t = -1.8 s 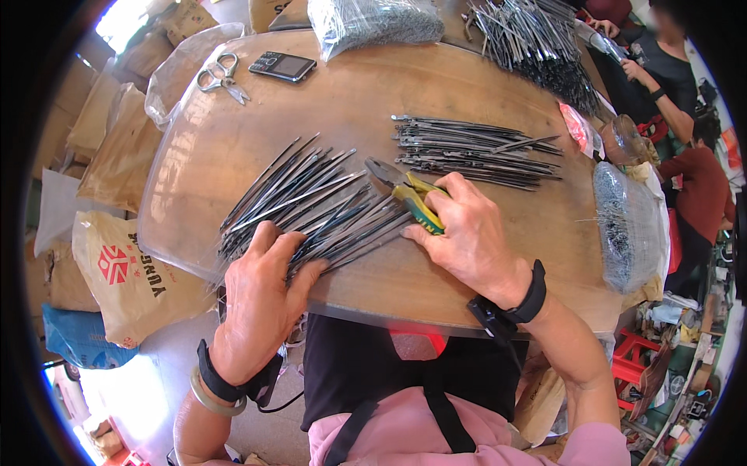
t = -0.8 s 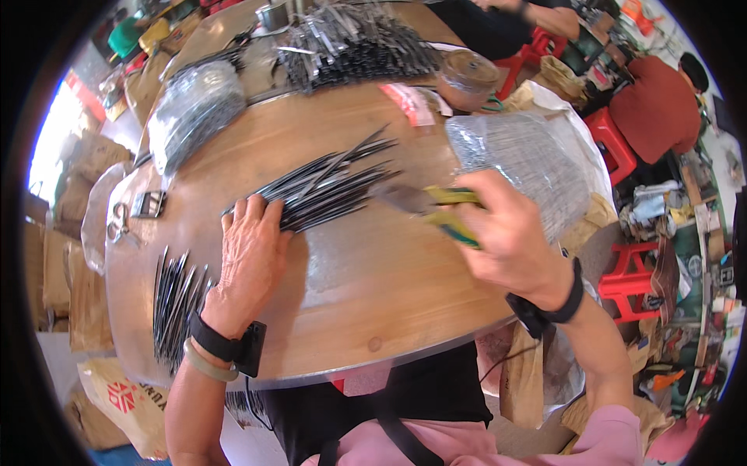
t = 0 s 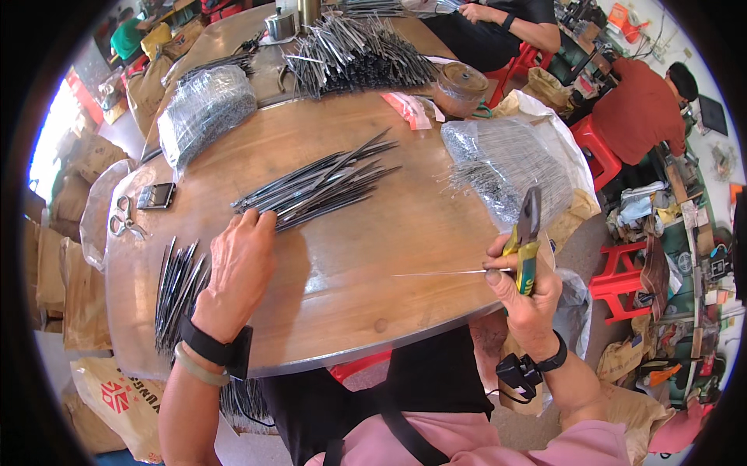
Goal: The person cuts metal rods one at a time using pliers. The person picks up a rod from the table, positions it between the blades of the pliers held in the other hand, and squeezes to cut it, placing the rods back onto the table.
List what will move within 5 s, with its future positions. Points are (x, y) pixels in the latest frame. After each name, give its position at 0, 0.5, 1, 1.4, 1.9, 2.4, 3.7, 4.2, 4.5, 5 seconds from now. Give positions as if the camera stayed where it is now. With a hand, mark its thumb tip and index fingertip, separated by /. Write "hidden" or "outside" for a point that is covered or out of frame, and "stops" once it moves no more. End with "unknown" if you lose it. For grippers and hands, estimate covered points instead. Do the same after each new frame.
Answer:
yellow and green pliers: (526, 239) (519, 242) (511, 248) (479, 267) (408, 313) (379, 345) (404, 378) (416, 208) (419, 197) (553, 190)
hinged metal rod 1: hidden (301, 307) (328, 352) (345, 354) (354, 367) (367, 369) (389, 395) (231, 339) (261, 313) hidden
thin silver wire 1: (449, 273) (465, 298) (415, 339) (397, 345) (389, 373) (388, 377) hidden hidden hidden hidden
left hand: (265, 234)/(269, 219) (328, 362)/(320, 331) (363, 378)/(359, 368) (361, 382)/(363, 367) (369, 394)/(367, 394) (377, 408)/(379, 398) (363, 378)/(355, 378) (232, 353)/(226, 356) (246, 320)/(236, 303) (313, 193)/(307, 189)
right hand: (487, 275)/(490, 266) (498, 284)/(492, 278) (489, 309)/(481, 293) (450, 320)/(449, 308) (411, 360)/(411, 345) (425, 358)/(413, 343) (426, 402)/(423, 379) (443, 240)/(439, 224) (461, 214)/(458, 205) (533, 209)/(545, 197)

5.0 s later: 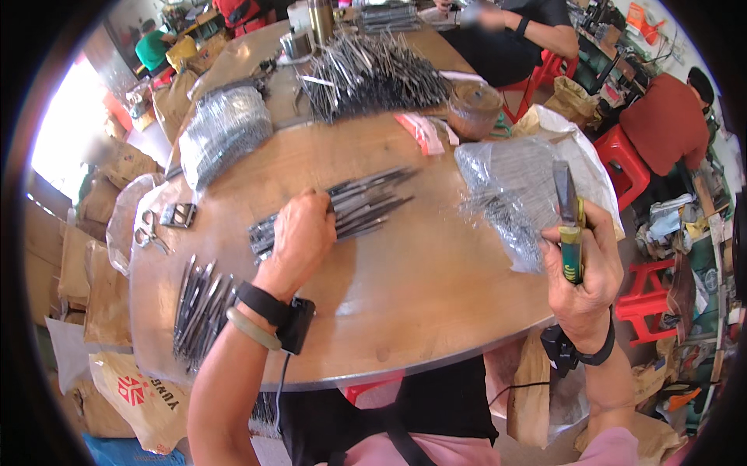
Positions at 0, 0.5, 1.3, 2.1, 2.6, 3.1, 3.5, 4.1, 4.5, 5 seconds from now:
yellow and green pliers: (570, 224) (577, 235) (570, 216) (522, 318) (441, 353) (385, 378) (389, 387) (415, 395) (389, 401) (405, 329)
hinged metal rod 2: hidden hidden (355, 367) (335, 368) (356, 389) (363, 399) (367, 372) (389, 409) (369, 412) (244, 347)
thin silver wire 2: hidden hidden (536, 214) (459, 332) (406, 392) (388, 410) hidden hidden hidden hidden
left hand: (329, 216)/(323, 212) (339, 214)/(331, 212) (341, 408)/(342, 395) (360, 390)/(359, 382) (378, 420)/(374, 420) (361, 417)/(373, 402) (382, 400)/(388, 404) (362, 398)/(355, 398) (342, 404)/(337, 402) (241, 366)/(238, 357)
right hand: (548, 244)/(560, 231) (575, 255)/(584, 242) (570, 242)/(576, 223) (524, 357)/(517, 350) (447, 373)/(446, 361) (432, 392)/(418, 379) (429, 389)/(423, 379) (424, 426)/(418, 400) (406, 428)/(400, 402) (399, 378)/(400, 353)

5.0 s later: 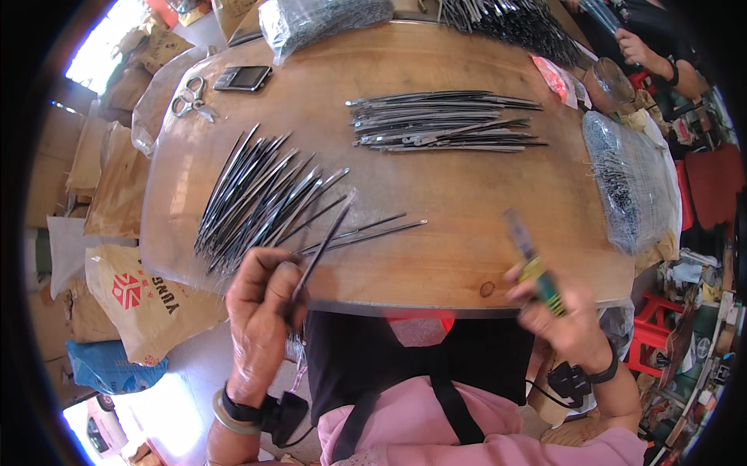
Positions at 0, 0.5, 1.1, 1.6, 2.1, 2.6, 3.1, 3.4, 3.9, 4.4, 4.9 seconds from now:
yellow and green pliers: (533, 267) (628, 187) (577, 182) (711, 257) (635, 270) (618, 288) (619, 284) (544, 304) (482, 325) (459, 351) (509, 340)
hinged metal rod 2: (320, 250) (309, 225) hidden hidden (329, 230) stops
hinged metal rod 3: hidden hidden hidden hidden (401, 254) (403, 309) (396, 323) (421, 320) (416, 336) (437, 322) (474, 351)
thin silver wire 3: hidden hidden hidden hidden hidden (536, 366) (515, 333) (498, 342) (475, 361) hidden hidden
left hand: (307, 277)/(302, 265) (273, 262)/(269, 230) (400, 166)/(404, 155) (405, 146)/(407, 134) (396, 317)/(407, 286) (468, 362)/(468, 328) (453, 363)/(452, 351) (455, 376)/(455, 368) (436, 365)/(450, 345) (462, 347)/(465, 355) (457, 335)/(459, 335)
right hand: (515, 321)/(517, 292) (613, 217)/(620, 203) (603, 200)/(606, 192) (675, 247)/(683, 237) (625, 291)/(622, 283) (616, 316)/(608, 308) (591, 319)/(591, 302) (545, 326)/(551, 311) (524, 341)/(518, 329) (497, 354)/(504, 343) (505, 376)/(512, 342)

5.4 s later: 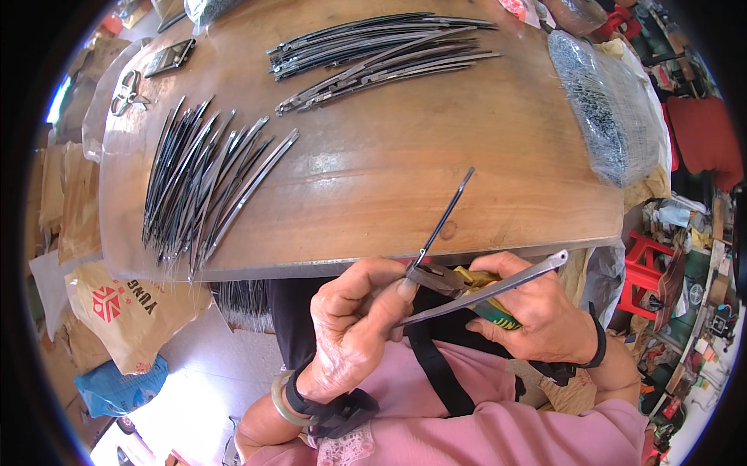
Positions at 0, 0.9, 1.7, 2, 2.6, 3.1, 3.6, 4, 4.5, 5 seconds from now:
yellow and green pliers: (467, 289) (577, 94) (620, 224) (607, 224) (451, 244) (435, 292) (486, 296) (471, 298) (466, 222) (533, 171)
hinged metal rod 3: (467, 299) (259, 196) (269, 230) (269, 230) (269, 230) (269, 230) (269, 230) (269, 230) (269, 230) hidden
hinged metal rod 4: hidden hidden (309, 139) (372, 270) (359, 272) (423, 263) (478, 340) (474, 314) (278, 225) (255, 185)
thin silver wire 4: hidden hidden hidden (511, 283) (446, 291) hidden hidden hidden hidden hidden
left hand: (407, 282)/(412, 281) (294, 152)/(290, 145) (317, 241)/(318, 235) (439, 319)/(439, 301) (414, 333)/(421, 325) (453, 322)/(451, 315) (420, 305)/(426, 301) (416, 292)/(421, 288) (238, 251)/(238, 236) (240, 222)/(219, 203)
right hand: (476, 326)/(482, 294) (608, 129)/(615, 115) (616, 250)/(610, 240) (590, 268)/(582, 250) (502, 268)/(498, 249) (487, 302)/(485, 287) (492, 335)/(494, 300) (484, 334)/(490, 305) (459, 275)/(460, 244) (526, 224)/(515, 223)

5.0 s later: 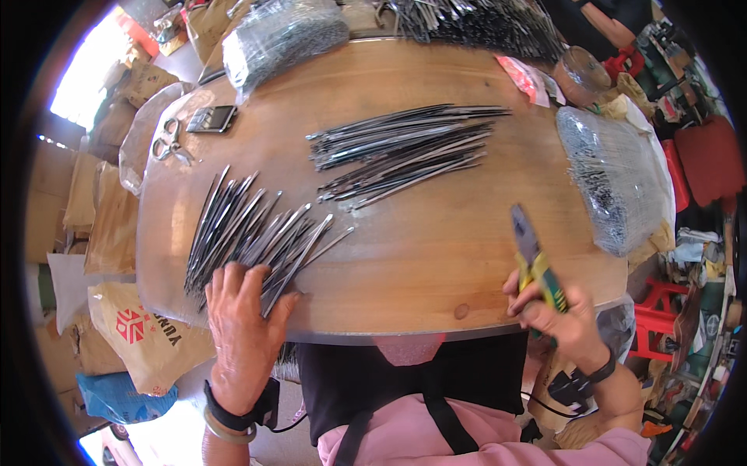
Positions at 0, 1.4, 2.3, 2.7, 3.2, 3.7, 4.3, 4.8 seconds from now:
yellow and green pliers: (535, 261) (538, 171) (617, 292) (602, 288) (467, 323) (445, 351) (501, 356) (431, 331)
hinged metal rod 4: (299, 262) (308, 279) stops
hinged metal rod 5: hidden (416, 273) (395, 328) (369, 347) (393, 338) (416, 367) (456, 388) (362, 316)
thin silver wire 5: hidden hidden hidden (508, 341) (460, 358) (443, 389) hidden hidden
left hand: (285, 293)/(268, 276) (391, 319)/(391, 319) (444, 361)/(439, 346) (421, 373)/(419, 364) (437, 390)/(436, 381) (431, 380)/(442, 370) (441, 363)/(444, 361) (383, 330)/(378, 328)
right hand: (525, 308)/(518, 305) (577, 197)/(575, 187) (625, 317)/(618, 307) (575, 325)/(574, 312) (502, 340)/(494, 324) (495, 364)/(487, 352) (495, 392)/(502, 365) (461, 372)/(465, 337)

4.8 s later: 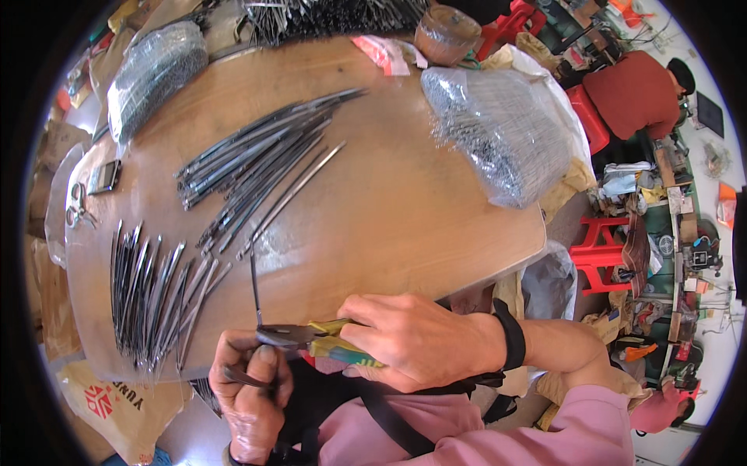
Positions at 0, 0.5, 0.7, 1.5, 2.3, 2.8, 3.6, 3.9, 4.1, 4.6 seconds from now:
yellow and green pliers: (317, 339) (432, 141) (427, 135) (467, 137) (600, 179) (521, 244) (488, 253) (352, 326) (343, 334) (344, 358)
hinged metal rod 5: (257, 338) (223, 310) stops
hinged metal rod 6: (291, 196) (291, 196) (286, 196) (322, 276) (320, 270) (239, 293) (286, 360) (314, 354) (314, 357) (326, 338)
thin silver wire 6: hidden hidden hidden hidden hidden hidden (387, 353) (357, 368) (355, 371) hidden
left hand: (268, 350)/(264, 348) (193, 330)/(183, 309) (254, 271)/(243, 249) (283, 330)/(283, 316) (277, 333)/(276, 325) (243, 383)/(262, 321) (330, 390)/(330, 384) (341, 404)/(341, 398) (342, 405)/(346, 393) (368, 378)/(371, 381)
right hand: (364, 374)/(355, 338) (470, 167)/(462, 146) (472, 153)/(462, 137) (505, 164)/(497, 145) (592, 197)/(599, 180) (542, 262)/(531, 261) (449, 312)/(454, 295) (403, 340)/(388, 323) (396, 343)/(382, 328) (401, 357)/(382, 348)

